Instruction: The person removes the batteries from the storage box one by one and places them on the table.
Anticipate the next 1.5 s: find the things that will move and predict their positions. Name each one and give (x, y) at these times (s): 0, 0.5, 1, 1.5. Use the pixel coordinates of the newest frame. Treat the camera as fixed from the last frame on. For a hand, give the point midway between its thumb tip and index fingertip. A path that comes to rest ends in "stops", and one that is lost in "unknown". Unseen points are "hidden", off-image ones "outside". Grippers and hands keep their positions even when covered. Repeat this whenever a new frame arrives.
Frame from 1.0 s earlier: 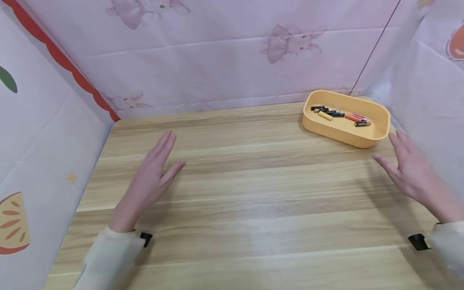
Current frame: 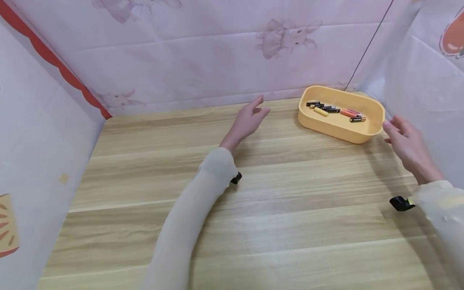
left hand: (263, 100) (282, 106) (295, 108) (299, 108)
right hand: (386, 118) (379, 122) (369, 122) (370, 123)

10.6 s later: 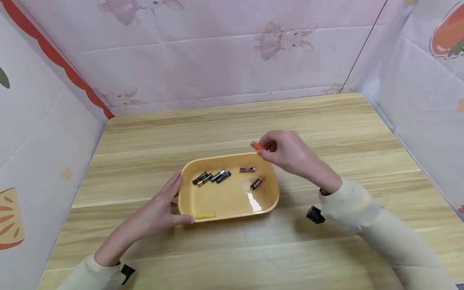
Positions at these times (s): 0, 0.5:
orange battery: (259, 147) (281, 134)
right hand: (256, 152) (278, 141)

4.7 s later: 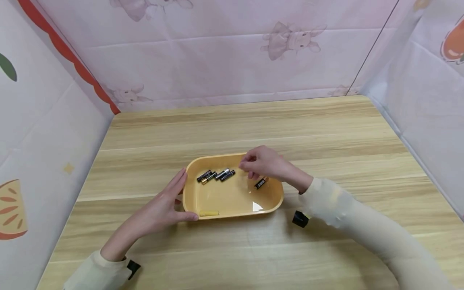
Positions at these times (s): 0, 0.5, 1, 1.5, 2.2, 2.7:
black battery: (228, 176) (228, 176) (227, 177) (226, 179) (230, 167) (244, 144)
right hand: (237, 167) (228, 171) (229, 177) (229, 180) (229, 167) (244, 144)

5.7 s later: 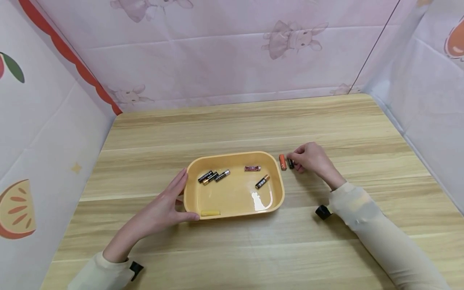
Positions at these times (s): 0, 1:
right hand: (286, 158) (254, 154)

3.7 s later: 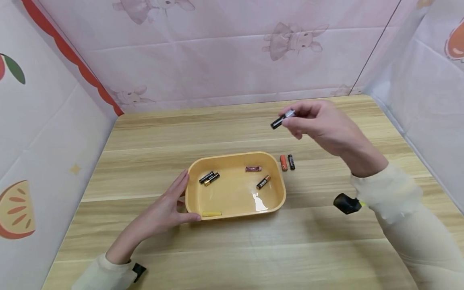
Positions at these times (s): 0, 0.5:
black and silver battery: (283, 119) (319, 106)
right hand: (278, 122) (313, 110)

